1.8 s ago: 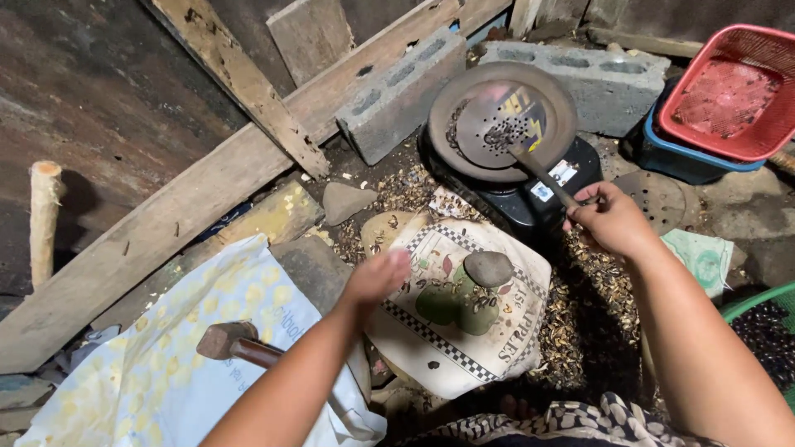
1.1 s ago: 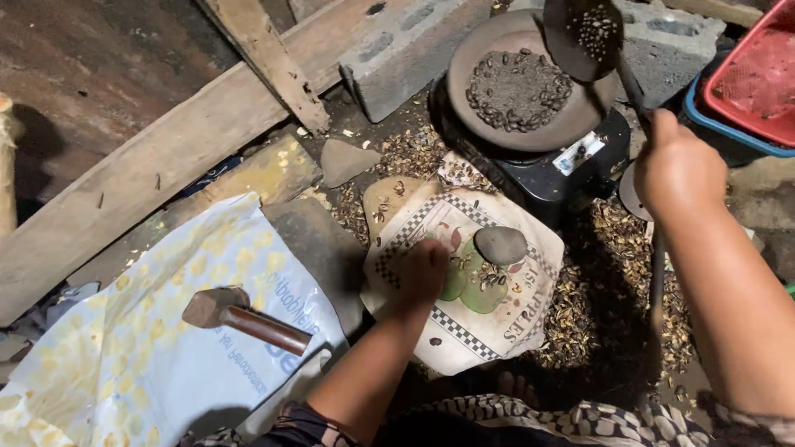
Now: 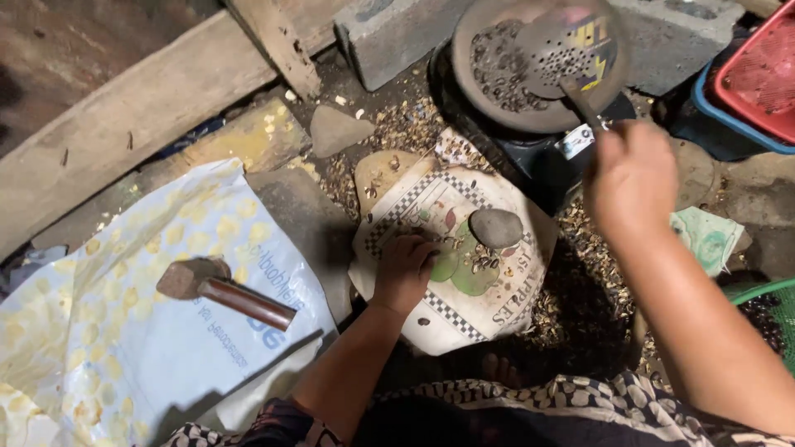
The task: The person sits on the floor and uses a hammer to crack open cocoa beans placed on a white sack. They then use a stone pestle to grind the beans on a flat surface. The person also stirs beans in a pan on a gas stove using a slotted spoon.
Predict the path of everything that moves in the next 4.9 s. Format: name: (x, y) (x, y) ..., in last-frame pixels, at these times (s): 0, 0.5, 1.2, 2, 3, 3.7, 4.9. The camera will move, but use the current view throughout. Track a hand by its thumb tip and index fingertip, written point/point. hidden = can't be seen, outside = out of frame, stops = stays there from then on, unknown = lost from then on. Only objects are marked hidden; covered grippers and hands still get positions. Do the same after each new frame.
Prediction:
rounded grey stone pestle: (496, 227) (484, 240) (452, 243) (425, 235) (429, 233) (412, 242) (416, 239)
left hand: (436, 258)/(434, 247) (429, 253)/(429, 244) (430, 252)/(426, 240) (418, 252)/(409, 237) (403, 251)/(406, 244) (399, 251)/(397, 242) (409, 244)/(400, 237)
right hand: (597, 159)/(605, 132) (484, 263)/(490, 230) (450, 264)/(453, 232) (424, 253)/(425, 221) (429, 250)/(437, 223) (418, 266)/(416, 236) (422, 262)/(425, 237)

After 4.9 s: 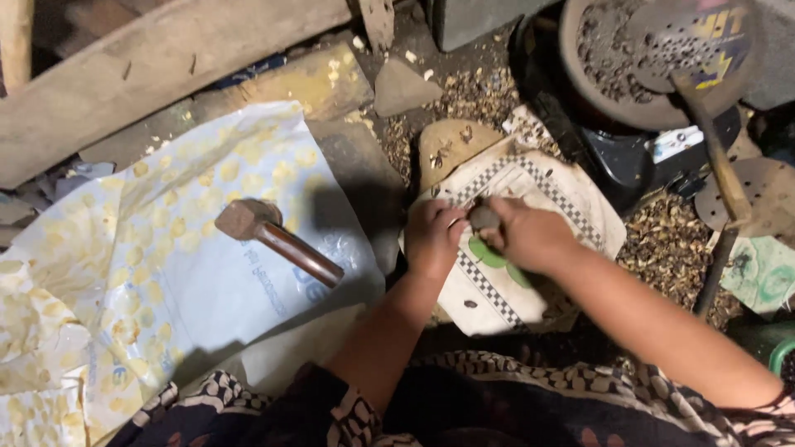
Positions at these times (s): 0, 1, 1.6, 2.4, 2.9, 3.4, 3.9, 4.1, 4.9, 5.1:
rounded grey stone pestle: (484, 219) (505, 198) (531, 204) (508, 197) (520, 200) (538, 213) stops
handful of pale shelled kernels: hidden hidden (506, 238) (506, 238) (506, 238) (506, 238) (502, 245) (497, 242) (477, 229) (471, 225)
left hand: (466, 222)/(459, 213) (453, 216)/(452, 210) (491, 215)/(493, 204) (493, 242)/(474, 201) (467, 229)/(470, 206) (468, 222)/(468, 211) (488, 239)/(487, 236) (482, 231)/(484, 233) (459, 219)/(462, 216) (478, 225)/(471, 220)
right hand: (487, 243)/(493, 218) (501, 218)/(517, 200) (529, 221)/(545, 200) (504, 209)/(517, 187) (498, 220)/(498, 212) (559, 187)/(565, 193) (524, 256)/(530, 250) (510, 252)/(514, 251) (496, 253)/(500, 249) (496, 255)/(497, 249)

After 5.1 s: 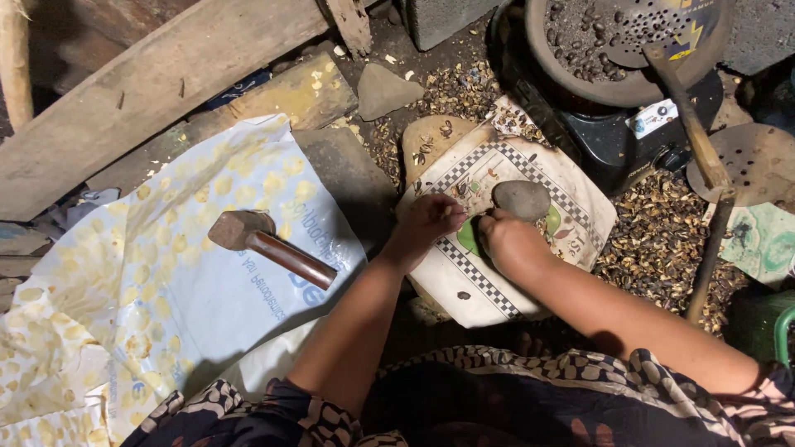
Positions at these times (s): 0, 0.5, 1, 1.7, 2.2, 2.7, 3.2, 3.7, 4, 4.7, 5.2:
slotted metal spoon with wooden handle: (655, 55) (655, 55) (658, 54) (604, 66) (710, 19) (647, 47) (591, 81) hidden hidden hidden hidden
short metal hammer: (262, 241) (262, 241) (262, 241) (262, 241) (262, 241) (262, 241) (262, 241) (255, 216) (250, 213) (223, 225) (193, 229)
handful of pale shelled kernels: (447, 214) (461, 233) (469, 228) (467, 227) (498, 228) (499, 228) (26, 231) hidden hidden hidden hidden
left hand: (462, 215)/(455, 210) (473, 219)/(480, 210) (474, 228)/(475, 240) (471, 204)/(474, 205) (491, 215)/(502, 215) (501, 201)/(515, 210) (82, 146)/(148, 145) (242, 250)/(239, 245) (243, 244)/(235, 241) (215, 268)/(214, 265) (222, 268)/(218, 268)
right hand: (485, 244)/(486, 238) (478, 236)/(468, 229) (685, 121)/(681, 131) (640, 120)/(642, 146) (701, 127)/(723, 96) (664, 135)/(668, 115) (399, 148)/(387, 131) (253, 229)/(279, 216) (247, 237)/(276, 219) (219, 246)/(246, 223) (189, 244)/(199, 235)

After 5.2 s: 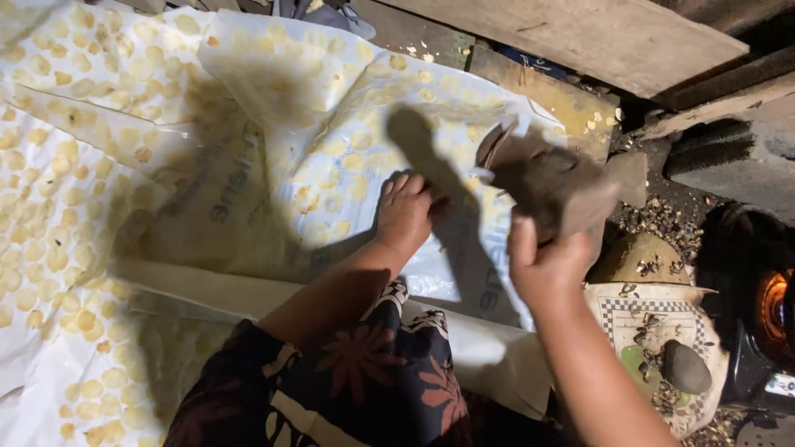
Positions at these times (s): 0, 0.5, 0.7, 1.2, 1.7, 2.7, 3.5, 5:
short metal hammer: (553, 205) (510, 173) (467, 209) (465, 201) (498, 174) (401, 191) (437, 154) (423, 242)
white plastic sheet with flattened yellow chips: (366, 174) (366, 174) (366, 174) (366, 174) (353, 173) (339, 178) stops
left hand: (433, 206)/(432, 204) (449, 249)/(446, 246) (406, 208)/(412, 201) (403, 207)/(403, 192) (397, 207)/(394, 171) (349, 207)/(345, 190) (373, 212)/(363, 204) (350, 212)/(337, 182)
right hand: (525, 207)/(539, 208) (491, 195)/(520, 198) (461, 224)/(482, 220) (445, 214)/(464, 217) (478, 199)/(494, 214) (399, 211)/(424, 205) (429, 186)/(442, 196) (424, 266)/(446, 260)

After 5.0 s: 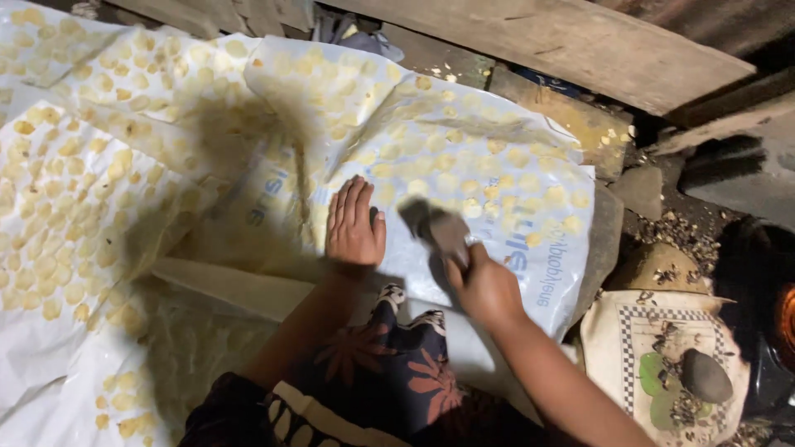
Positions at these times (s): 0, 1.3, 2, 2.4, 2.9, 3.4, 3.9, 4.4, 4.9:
short metal hammer: (450, 242) (568, 256) stops
white plastic sheet with flattened yellow chips: (379, 192) hidden (613, 245) (626, 247) stops
right hand: (450, 265)/(470, 261) outside outside outside outside outside outside outside outside

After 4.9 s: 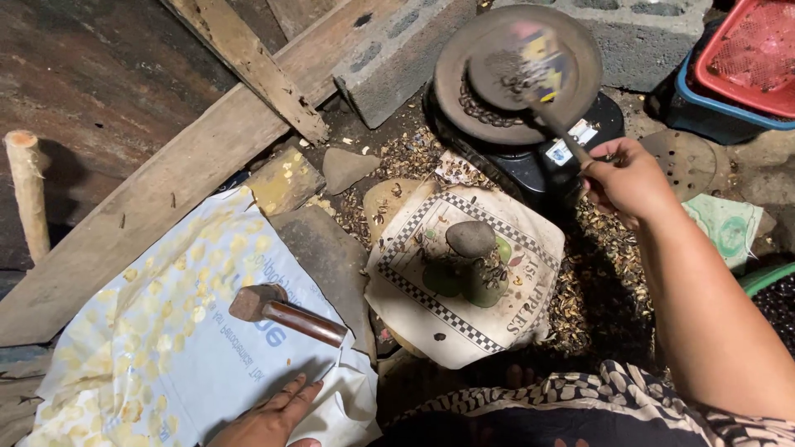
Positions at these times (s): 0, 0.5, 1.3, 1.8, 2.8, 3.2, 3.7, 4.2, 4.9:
slotted metal spoon with wooden handle: (540, 110) (537, 107) (522, 111) (608, 48) (545, 101) (537, 101) stops
rounded grey stone pestle: (471, 238) (471, 238) (471, 238) (471, 238) (471, 238) (454, 273) (476, 256) (465, 252) (442, 246)
left hand: (319, 444)/(318, 385) (323, 446)/(321, 385) (402, 173)/(412, 171) (439, 221)/(441, 218) (437, 266)/(440, 265) (433, 267)/(431, 263) (431, 270)/(431, 261) (423, 270)/(423, 262) (429, 267)/(424, 258)
right hand: (584, 164)/(594, 157) (589, 170)/(598, 162) (603, 194)/(607, 175) (642, 139)/(654, 120) (556, 172)/(571, 164) (470, 255)/(461, 225) (477, 276)/(478, 244) (467, 273)/(474, 245) (452, 267)/(446, 238)

